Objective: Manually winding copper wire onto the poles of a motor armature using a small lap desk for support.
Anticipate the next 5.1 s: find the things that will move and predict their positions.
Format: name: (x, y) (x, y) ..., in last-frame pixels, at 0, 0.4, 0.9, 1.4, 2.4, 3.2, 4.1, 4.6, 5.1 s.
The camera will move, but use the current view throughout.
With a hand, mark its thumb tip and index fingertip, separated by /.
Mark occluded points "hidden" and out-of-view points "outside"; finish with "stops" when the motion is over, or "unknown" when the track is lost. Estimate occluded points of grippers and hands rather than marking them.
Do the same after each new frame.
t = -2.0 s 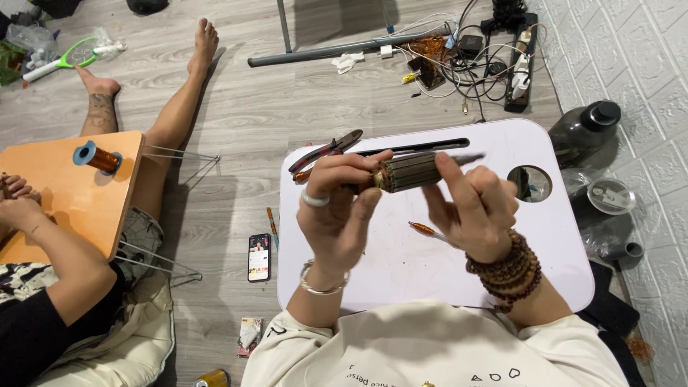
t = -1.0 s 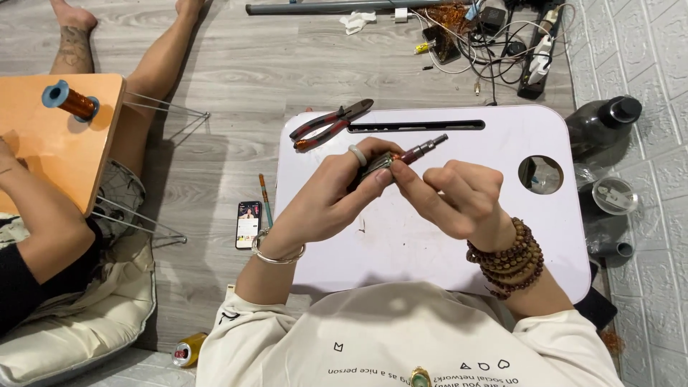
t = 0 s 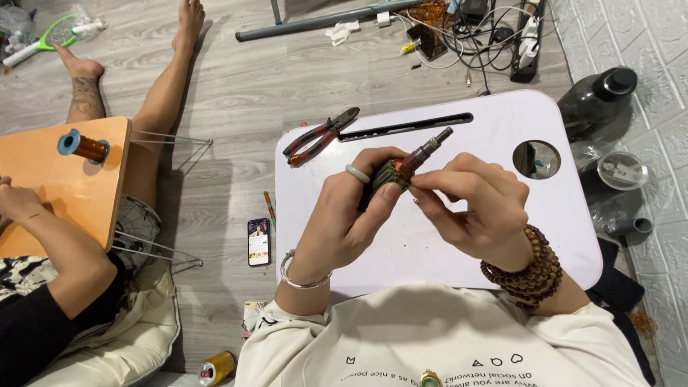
motor armature with copper windings: (387, 178) (410, 180) (411, 191) (420, 196) (413, 216) (428, 211) (435, 203) stops
left hand: (390, 189)/(406, 161) (405, 176)/(429, 167) (404, 175)/(432, 176) (409, 191)/(440, 179) (401, 247)/(414, 228) (409, 243)/(417, 238) (407, 243)/(428, 164) (397, 247)/(429, 164) (395, 256)/(430, 170)
right hand: (415, 179)/(414, 178) (426, 163)/(433, 163) (417, 149)/(426, 150) (422, 150)/(426, 156) (388, 165)/(403, 165) (397, 166)/(428, 176) (433, 230)/(445, 221) (424, 241)/(426, 235) (423, 247)/(422, 238)

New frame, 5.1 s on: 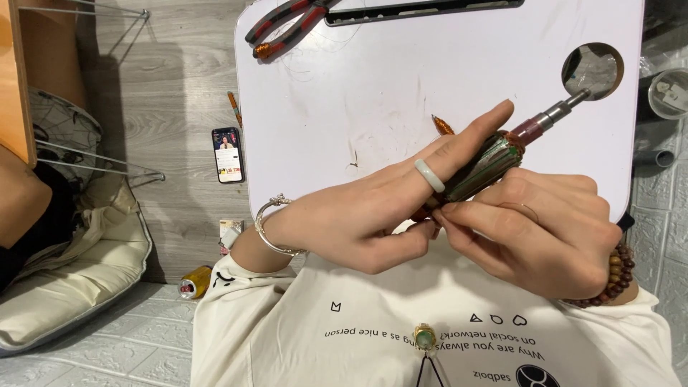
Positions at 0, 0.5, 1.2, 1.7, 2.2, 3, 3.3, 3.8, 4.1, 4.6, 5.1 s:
motor armature with copper windings: (482, 168) (478, 164) (471, 164) (472, 171) (477, 180) (472, 187) (466, 188) (468, 185) (463, 184) (468, 172) (469, 168)
left hand: (411, 231)/(487, 117) (417, 224)/(490, 109) (396, 215)/(487, 120) (399, 214)/(491, 128) (413, 241)/(506, 146) (423, 220)/(477, 108) (431, 208)/(465, 112) (441, 220)/(459, 155) (433, 216)/(446, 165) (420, 206)/(427, 167) (423, 202)/(432, 170)
right hand: (447, 216)/(451, 210) (441, 217)/(448, 201) (452, 215)/(457, 201) (448, 225)/(443, 206) (444, 216)/(440, 196) (430, 199)/(445, 189) (431, 188)/(444, 180) (427, 192)/(444, 185) (431, 196)/(449, 190) (451, 192)/(457, 201) (441, 207)/(441, 198)

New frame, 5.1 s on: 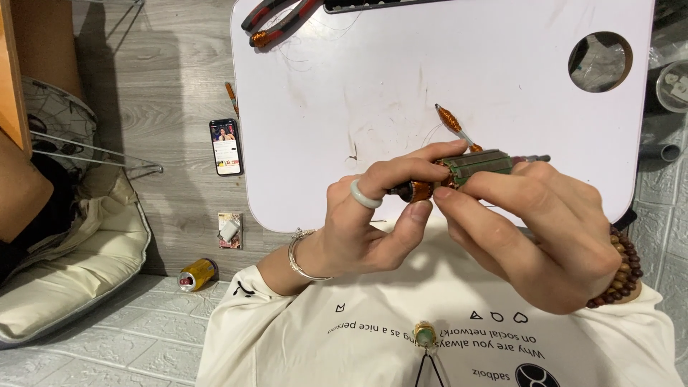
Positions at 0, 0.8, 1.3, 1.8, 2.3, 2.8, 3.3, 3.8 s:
motor armature with copper windings: (476, 169) (475, 186) (477, 188) (478, 196) (472, 201) (470, 204) (470, 200) (473, 213)
left hand: (426, 202)/(437, 171) (424, 212)/(432, 174) (434, 218)/(433, 175) (436, 225)/(438, 180) (435, 229)/(440, 186) (436, 239)/(444, 194) (432, 236)/(437, 195) (426, 241)/(436, 199)
right hand: (446, 208)/(446, 199) (437, 212)/(440, 212) (447, 217)/(453, 210) (474, 241)/(472, 223) (473, 234)/(472, 217) (453, 245)/(463, 222) (457, 250)/(464, 243) (470, 252)/(447, 242)

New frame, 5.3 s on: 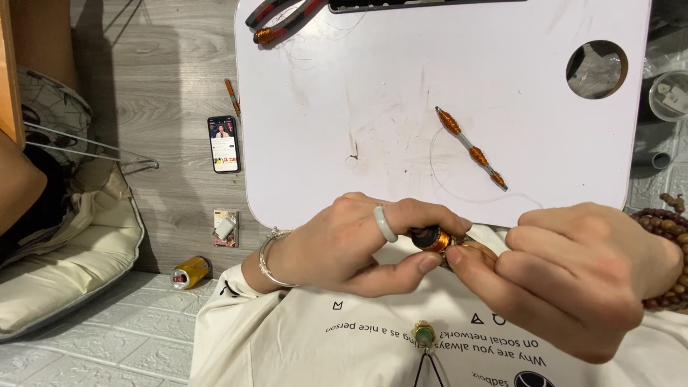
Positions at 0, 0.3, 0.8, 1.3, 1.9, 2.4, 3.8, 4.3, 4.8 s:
motor armature with copper windings: (460, 243) (461, 236) (454, 221) (455, 202) (456, 201) (456, 197) (439, 172) (437, 172) (446, 173)
left hand: (431, 261)/(451, 222) (421, 255)/(451, 215) (417, 239)/(446, 202) (415, 223)/(434, 183) (412, 222)/(423, 189) (418, 204)/(423, 170) (401, 177)/(392, 154) (400, 174)/(390, 150) (404, 181)/(393, 161)
right hand: (471, 262)/(463, 251) (474, 257)/(454, 246) (473, 247)/(449, 227) (453, 235)/(442, 220) (449, 232)/(434, 214) (447, 219)/(433, 205) (490, 188)/(479, 159) (483, 189)/(489, 173) (501, 185)/(509, 201)

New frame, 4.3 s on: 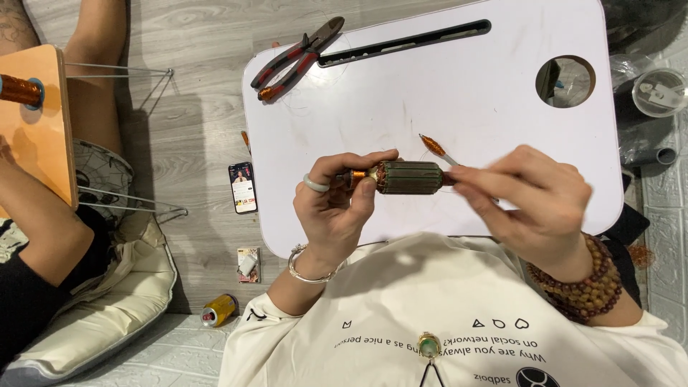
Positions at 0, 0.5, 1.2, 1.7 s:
motor armature with copper windings: (411, 177) (416, 177) (402, 173) (438, 192)
left hand: (378, 182)/(366, 163) (383, 188)/(369, 171) (355, 178)/(353, 166) (400, 190)/(399, 175)
right hand: (455, 188)/(456, 174) (472, 183)/(481, 197) (467, 174)/(471, 180) (462, 139)/(456, 158)

